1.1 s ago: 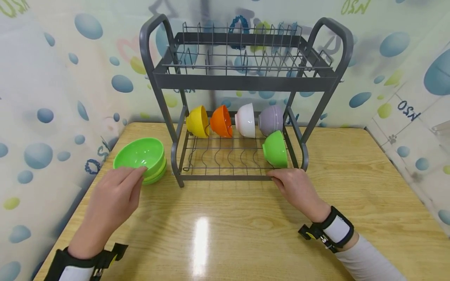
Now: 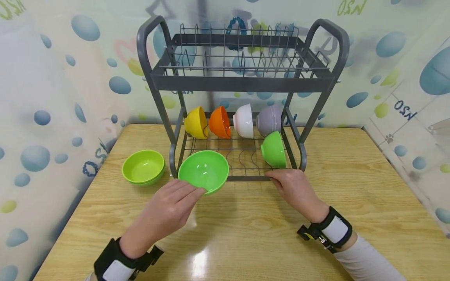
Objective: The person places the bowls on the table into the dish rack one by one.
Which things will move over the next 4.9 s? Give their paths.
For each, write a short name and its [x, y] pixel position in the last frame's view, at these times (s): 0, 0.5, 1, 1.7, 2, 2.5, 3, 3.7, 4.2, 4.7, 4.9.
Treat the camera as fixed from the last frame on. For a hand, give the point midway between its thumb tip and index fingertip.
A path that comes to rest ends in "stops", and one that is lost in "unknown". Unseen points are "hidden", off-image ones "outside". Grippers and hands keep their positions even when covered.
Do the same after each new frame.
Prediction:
green plastic bowl: [203, 172] [213, 173] [222, 177] [224, 177] [224, 177] [225, 175] [230, 164] [230, 148] [234, 140] [236, 144] [239, 145]
left hand: [197, 194] [207, 194] [213, 198] [218, 198] [217, 198] [217, 193] [175, 159] [170, 155] stops
right hand: [264, 178] [263, 177] [249, 185] [237, 195] [238, 193] [239, 190] [242, 179] [244, 156] [245, 144] stops

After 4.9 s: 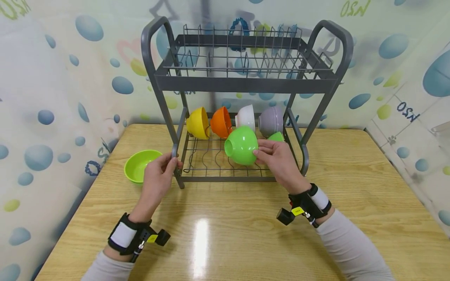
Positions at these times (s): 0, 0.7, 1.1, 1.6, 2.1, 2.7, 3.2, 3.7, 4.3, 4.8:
left hand: [174, 157] [174, 157] [174, 157] [174, 157] [174, 157] [174, 157] [174, 157] [174, 158] [168, 159] [146, 168]
right hand: [249, 147] [252, 148] [253, 148] [252, 150] [248, 152] [248, 153] [251, 153] [262, 169] [269, 177] [271, 178]

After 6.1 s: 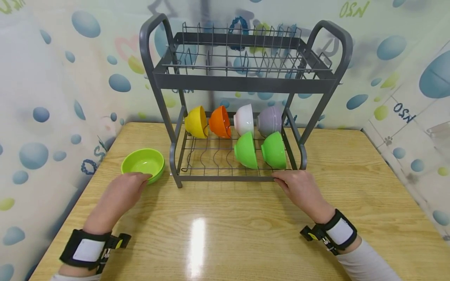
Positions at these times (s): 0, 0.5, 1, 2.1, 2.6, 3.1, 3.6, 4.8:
lime yellow-green plastic bowl: [143, 163] [143, 163] [141, 162] [168, 167] [193, 178] [203, 184] [215, 189] [222, 192]
left hand: [144, 182] [144, 181] [139, 174] [156, 187] [184, 200] [196, 206] [207, 211] [212, 214]

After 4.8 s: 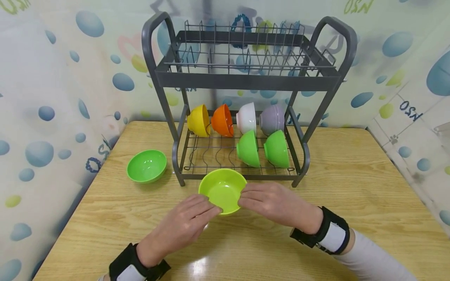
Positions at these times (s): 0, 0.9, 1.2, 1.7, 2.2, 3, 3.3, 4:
lime yellow-green plastic bowl: [223, 190] [223, 180] [217, 170] [214, 148] [214, 136] [221, 141] [221, 143] [221, 148]
left hand: [214, 213] [162, 159] [163, 153] [172, 152] [174, 154] stops
right hand: [237, 203] [238, 189] [231, 182] [226, 155] [223, 139] [227, 138] [226, 141] [223, 145]

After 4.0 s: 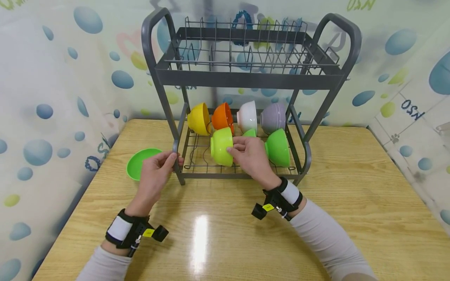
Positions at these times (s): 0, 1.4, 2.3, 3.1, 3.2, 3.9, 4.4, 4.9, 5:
left hand: [174, 154] [173, 155] [174, 154] [174, 155] [174, 155] [174, 155] [174, 156] [154, 164] [151, 167]
right hand: [224, 144] [221, 147] [220, 148] [246, 167] [248, 169] [265, 176] stops

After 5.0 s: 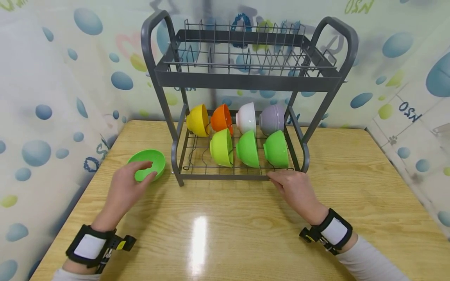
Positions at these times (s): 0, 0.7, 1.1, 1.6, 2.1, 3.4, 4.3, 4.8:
green plastic bowl: [148, 165] [148, 165] [146, 165] [146, 165] [140, 162] [175, 175] [207, 185] [215, 189]
left hand: [150, 168] [148, 179] [147, 182] [147, 183] [141, 174] [179, 192] [205, 205] [211, 208]
right hand: [264, 178] [266, 178] [265, 178] [266, 178] [265, 178] [265, 178] [260, 176] [240, 192]

